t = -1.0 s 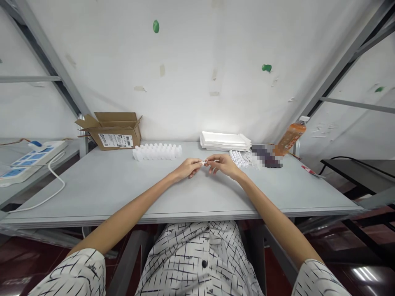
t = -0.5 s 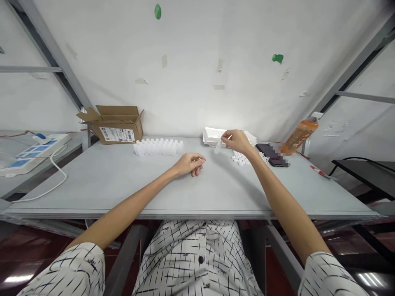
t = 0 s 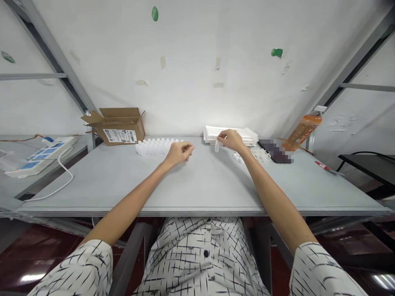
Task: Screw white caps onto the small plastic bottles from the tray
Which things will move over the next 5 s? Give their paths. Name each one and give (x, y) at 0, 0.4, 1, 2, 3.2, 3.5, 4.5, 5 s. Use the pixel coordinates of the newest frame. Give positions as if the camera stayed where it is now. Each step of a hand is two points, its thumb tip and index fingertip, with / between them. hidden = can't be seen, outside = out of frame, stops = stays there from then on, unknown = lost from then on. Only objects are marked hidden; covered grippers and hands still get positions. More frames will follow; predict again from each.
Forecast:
small translucent plastic bottle: hidden hidden hidden (179, 148) (191, 154) (197, 153) (203, 159) (202, 162)
small white nozzle cap: hidden hidden hidden hidden (257, 142) (248, 132) (208, 157) (207, 159)
left hand: (195, 148)/(193, 152) (171, 139)/(175, 140) (174, 145)/(174, 145) (181, 149)/(183, 149) (196, 160)/(195, 152) (203, 159)/(198, 155) (206, 162)/(208, 159) (207, 165)/(205, 163)
right hand: (220, 139)/(218, 142) (220, 139)/(217, 142) (226, 137)/(223, 138) (253, 138)/(255, 141) (256, 145)/(257, 144) (247, 135)/(248, 132) (210, 159)/(210, 159) (208, 160)/(208, 160)

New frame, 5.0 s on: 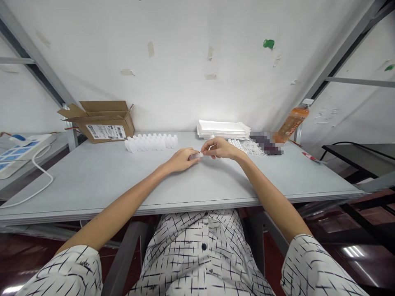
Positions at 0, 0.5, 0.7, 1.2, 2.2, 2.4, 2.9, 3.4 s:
small translucent plastic bottle: (197, 156) (198, 151) (197, 152) (196, 153) (195, 152) (198, 148) (203, 150) (201, 150)
left hand: (202, 159)/(200, 158) (199, 149)/(198, 158) (200, 148)/(196, 157) (198, 146)/(197, 153) (198, 149)/(199, 153) (201, 146)/(202, 151) stops

